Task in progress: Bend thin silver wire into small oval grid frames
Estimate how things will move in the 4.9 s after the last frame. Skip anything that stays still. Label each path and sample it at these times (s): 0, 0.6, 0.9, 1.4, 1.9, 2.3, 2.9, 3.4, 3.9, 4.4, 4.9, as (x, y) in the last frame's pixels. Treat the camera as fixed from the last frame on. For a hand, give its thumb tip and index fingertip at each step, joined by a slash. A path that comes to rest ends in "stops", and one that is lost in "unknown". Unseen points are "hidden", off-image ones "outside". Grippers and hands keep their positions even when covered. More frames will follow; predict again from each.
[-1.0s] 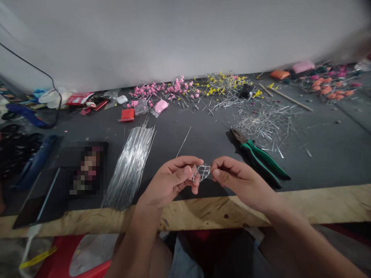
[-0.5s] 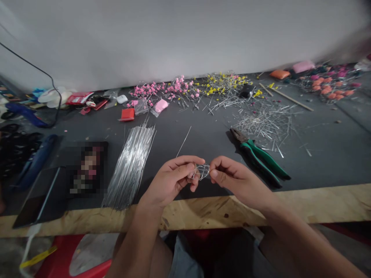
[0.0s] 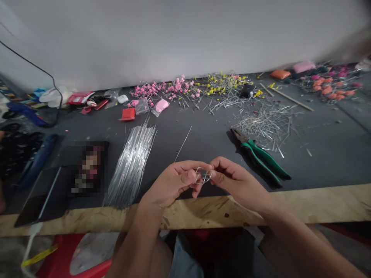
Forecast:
small oval silver wire grid frame: (203, 175) (206, 180) (207, 180) (211, 169) hidden hidden hidden hidden hidden hidden (213, 169)
left hand: (197, 174)/(211, 170) (205, 171)/(211, 176) (209, 171)/(214, 175) (209, 168)/(214, 166) (206, 165)/(212, 162) (208, 164)/(214, 163) (202, 159)/(206, 155) (201, 159)/(208, 158) (207, 160)/(215, 160) (214, 162)/(217, 160) (212, 163)/(218, 158)
right hand: (208, 172)/(210, 177) (207, 171)/(209, 180) (208, 170)/(209, 179) (208, 166)/(208, 170) (207, 163)/(210, 172) (207, 166)/(210, 160) (205, 165)/(207, 178) (202, 167)/(201, 177) (207, 163)/(204, 174) (210, 163)/(206, 173) (212, 162)/(210, 173)

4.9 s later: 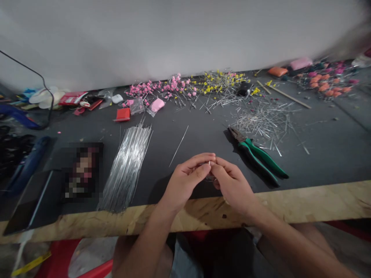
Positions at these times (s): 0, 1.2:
left hand: (208, 165)/(215, 160) (189, 150)/(193, 160)
right hand: (208, 163)/(206, 175) (205, 169)/(211, 183)

